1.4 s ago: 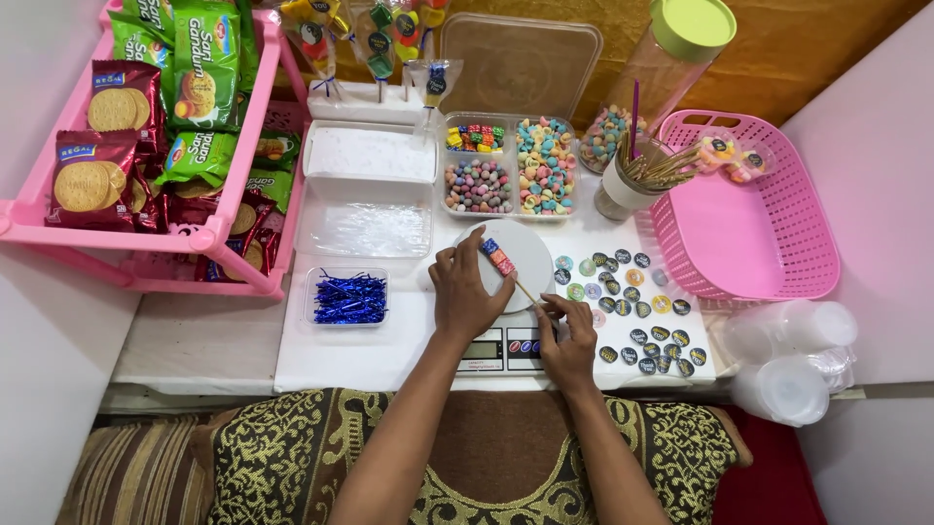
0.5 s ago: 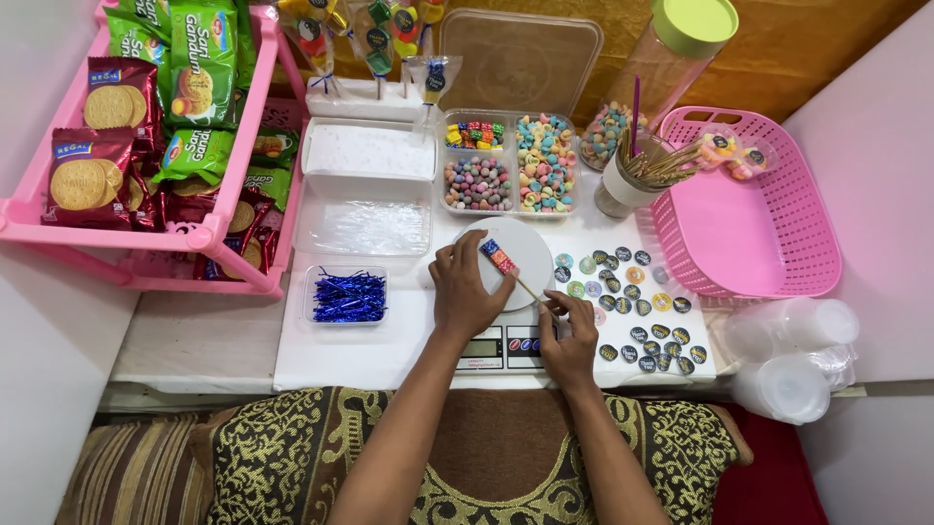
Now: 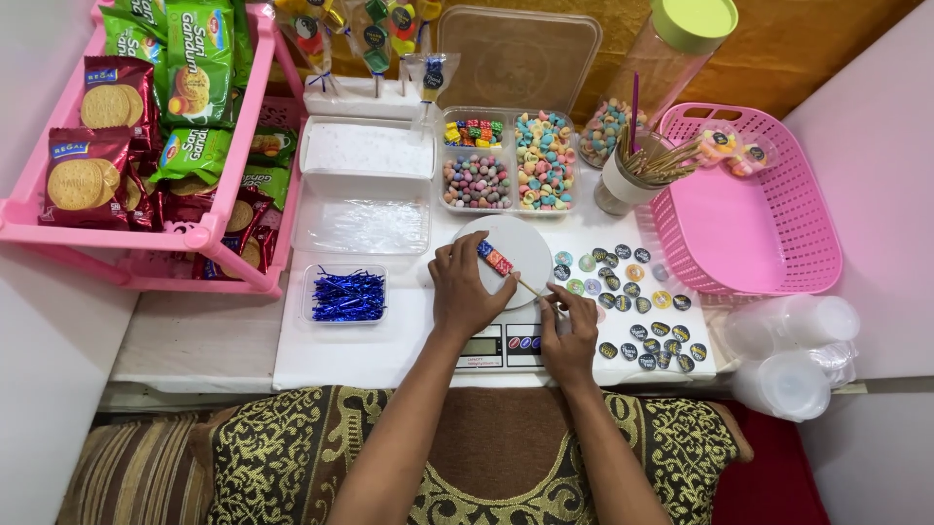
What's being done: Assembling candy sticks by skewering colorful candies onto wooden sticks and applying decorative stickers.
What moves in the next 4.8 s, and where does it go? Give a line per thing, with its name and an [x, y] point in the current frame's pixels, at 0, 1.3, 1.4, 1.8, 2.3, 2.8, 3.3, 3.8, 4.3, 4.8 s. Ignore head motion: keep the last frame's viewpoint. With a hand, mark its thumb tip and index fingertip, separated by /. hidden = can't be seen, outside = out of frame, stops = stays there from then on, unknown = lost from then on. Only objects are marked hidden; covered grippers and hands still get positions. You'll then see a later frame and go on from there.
left hand: [515, 278]/[486, 235] [509, 271]/[479, 237] [511, 272]/[478, 236] [500, 262]/[477, 237] [498, 268]/[478, 236] [499, 267]/[478, 235] [499, 269]/[477, 236] [496, 270]/[477, 238] [498, 269]/[477, 240] [449, 219]/[446, 206]
right hand: [545, 301]/[548, 286] [558, 301]/[583, 276] [559, 301]/[583, 277] [554, 301]/[572, 277] [512, 275]/[513, 259] [511, 280]/[510, 258] [511, 287]/[513, 267] [511, 286]/[518, 263] [513, 283]/[522, 261] [512, 284]/[536, 257]

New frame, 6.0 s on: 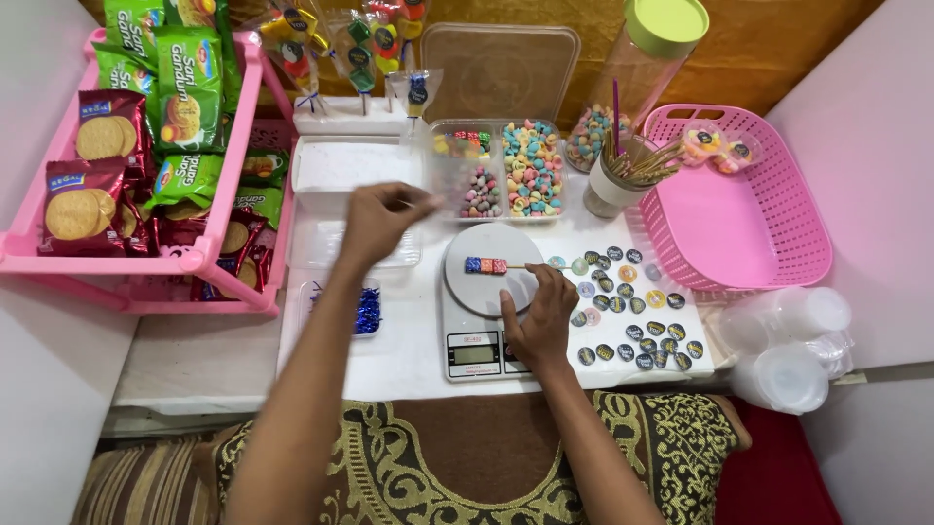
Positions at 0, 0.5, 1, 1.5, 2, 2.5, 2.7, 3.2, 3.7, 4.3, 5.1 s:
small clear plastic bag: [450, 172] [480, 229] [491, 257] [511, 269] [521, 277] [495, 240] [494, 239] [494, 254] [493, 246] [484, 231] [494, 235]
left hand: [442, 210]/[432, 199] [502, 249]/[494, 251] [513, 265]/[498, 261] [487, 270]/[484, 255] [492, 256]/[497, 259] [456, 228]/[473, 194] [459, 225]/[459, 212] [487, 225]/[494, 217] [491, 210]/[487, 222] [492, 213]/[491, 213] [471, 203]/[486, 213]
right hand: [506, 295]/[526, 270] [520, 275]/[513, 272] [535, 300]/[539, 266] [560, 292]/[547, 274] [544, 287]/[526, 269] [515, 287]/[536, 252] [509, 288]/[533, 253] [515, 287]/[515, 269] [501, 293]/[530, 254] [497, 294]/[525, 256] [503, 289]/[533, 252]

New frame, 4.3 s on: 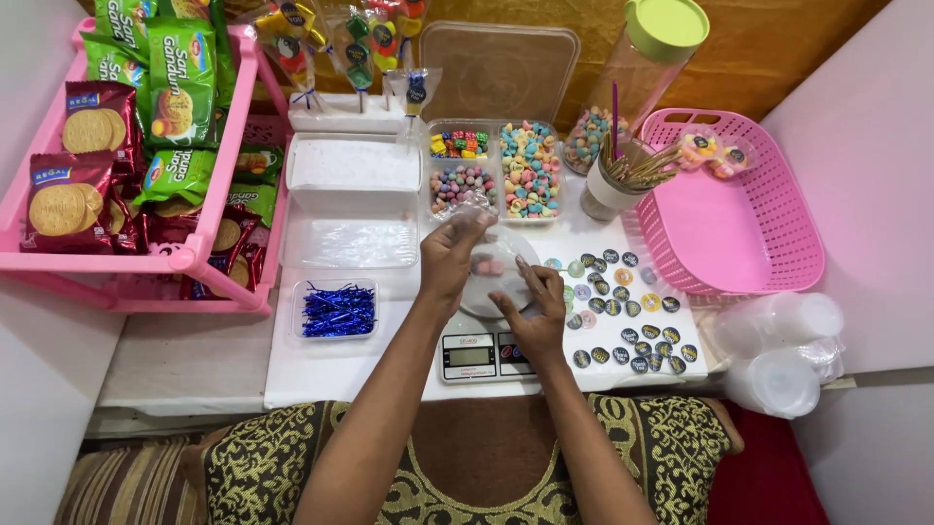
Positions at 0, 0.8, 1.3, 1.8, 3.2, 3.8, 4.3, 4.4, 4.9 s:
wooden skewer with three candies: [496, 268] [495, 268] [496, 264] [498, 267] [494, 263] [492, 265] [497, 260] [497, 256] [494, 245]
small clear plastic bag: [482, 233] [491, 237] [492, 244] [431, 193] [422, 206] [427, 211] [458, 232] [468, 236] [494, 245]
left hand: [491, 215]/[489, 215] [469, 205]/[484, 215] [484, 215]/[497, 213] [470, 206]/[450, 184] [462, 226]/[427, 191] [458, 225]/[428, 194] [484, 232]/[464, 205] [494, 236]/[480, 210] [511, 244]/[527, 236]
right hand: [493, 296]/[522, 259] [500, 292]/[530, 254] [500, 292]/[526, 252] [520, 280]/[518, 265] [523, 273]/[541, 262] [517, 273]/[531, 284] [522, 268]/[531, 283] [521, 270]/[528, 281] [521, 277]/[544, 261]

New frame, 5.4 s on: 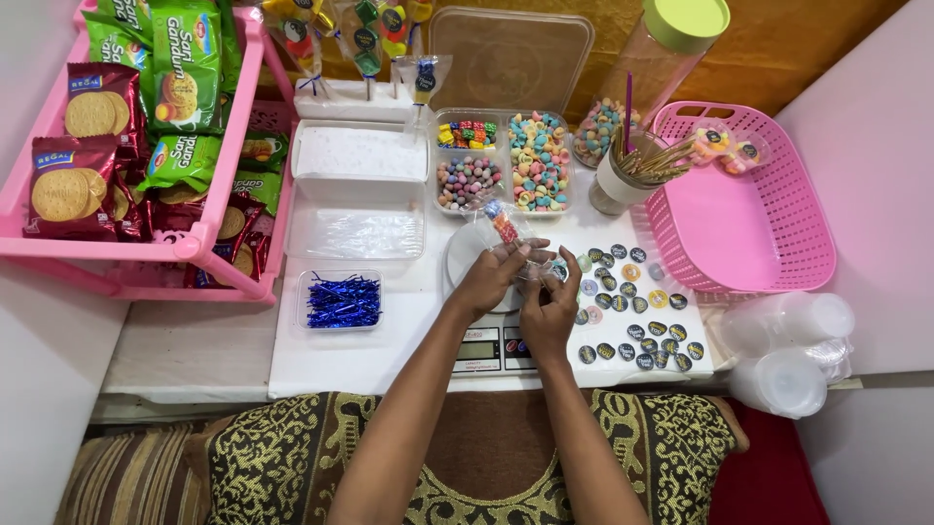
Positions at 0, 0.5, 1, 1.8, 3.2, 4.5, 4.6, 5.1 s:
wooden skewer with three candies: [509, 236] [517, 238] [508, 238] [514, 242] [523, 243] [524, 238] [529, 241] [532, 243]
small clear plastic bag: [511, 239] [519, 243] [511, 243] [516, 246] [523, 243] [527, 241] stops
left hand: [533, 247]/[548, 242] [542, 257]/[553, 261] [531, 246]/[546, 249] [532, 253]/[550, 249] [545, 255]/[555, 255] [531, 250]/[530, 248] [533, 251]/[532, 249] [538, 254]/[536, 253]
right hand: [534, 274]/[560, 251] [539, 274]/[559, 244] [546, 281]/[559, 256] [548, 272]/[553, 259] [523, 271]/[522, 270] [551, 262]/[558, 250] [546, 263]/[547, 248] [543, 262]/[542, 256]

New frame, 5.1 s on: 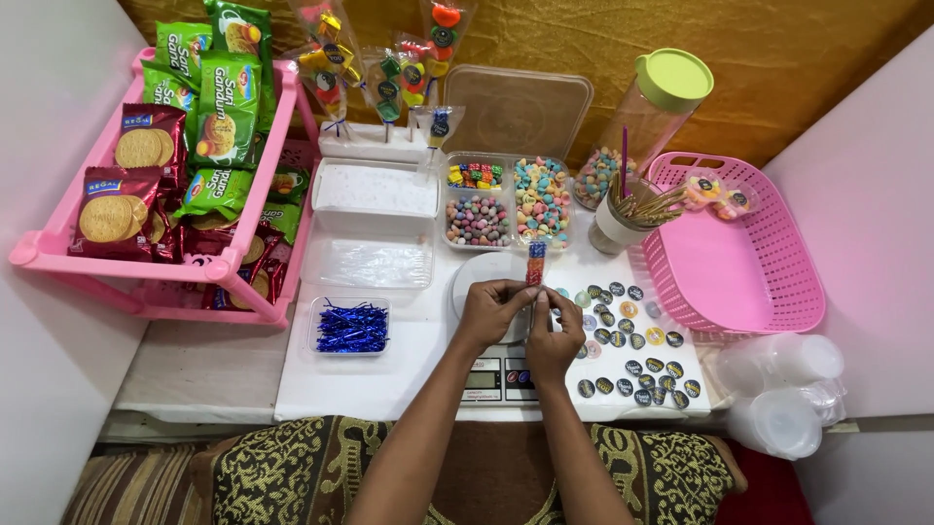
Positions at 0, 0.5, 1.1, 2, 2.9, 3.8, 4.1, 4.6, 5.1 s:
wooden skewer with three candies: [534, 277] [534, 277] [538, 280] [539, 266] [530, 270] [525, 274] [523, 272] [524, 259] [507, 251]
small clear plastic bag: [536, 277] [535, 277] [538, 280] [539, 267] [530, 272] [525, 276] [525, 275] [527, 272] [514, 264]
left hand: [539, 288]/[537, 287] [538, 291]/[532, 279] [541, 294]/[533, 288] [520, 275]/[512, 271] [533, 281]/[528, 272] [534, 282]/[534, 284] [536, 281]/[533, 280] [535, 268]/[530, 272] [516, 259]/[518, 270]
right hand: [543, 295]/[543, 290] [541, 297]/[539, 289] [538, 298]/[561, 287] [535, 284]/[562, 270] [534, 284]/[557, 269] [532, 286]/[539, 281] [539, 298]/[534, 282] [556, 304]/[562, 267] [521, 302]/[527, 293]

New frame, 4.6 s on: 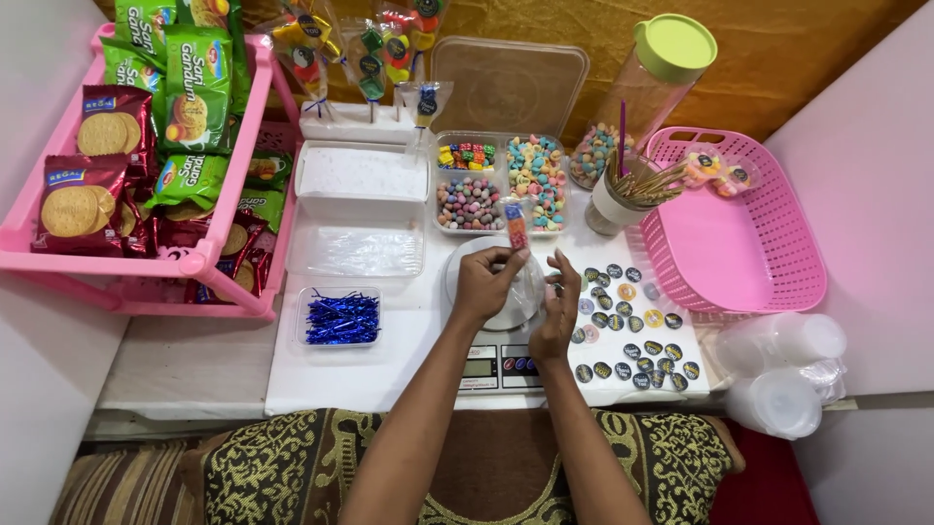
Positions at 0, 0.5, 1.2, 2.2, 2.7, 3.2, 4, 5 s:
wooden skewer with three candies: [520, 242] [501, 234] [506, 236] [510, 237] [502, 235] [508, 239] [519, 248] [507, 245]
left hand: [531, 251]/[526, 255] [511, 243]/[513, 253] [515, 244]/[518, 250] [523, 246]/[523, 252] [512, 242]/[516, 250] [522, 248]/[524, 257] [534, 253]/[530, 266] [518, 255]/[517, 267]
right hand: [553, 288]/[559, 249] [517, 287]/[523, 278] [515, 278]/[525, 271] [519, 277]/[532, 272] [517, 276]/[525, 267] [517, 276]/[535, 258] [531, 274]/[538, 266] [538, 298]/[528, 282]

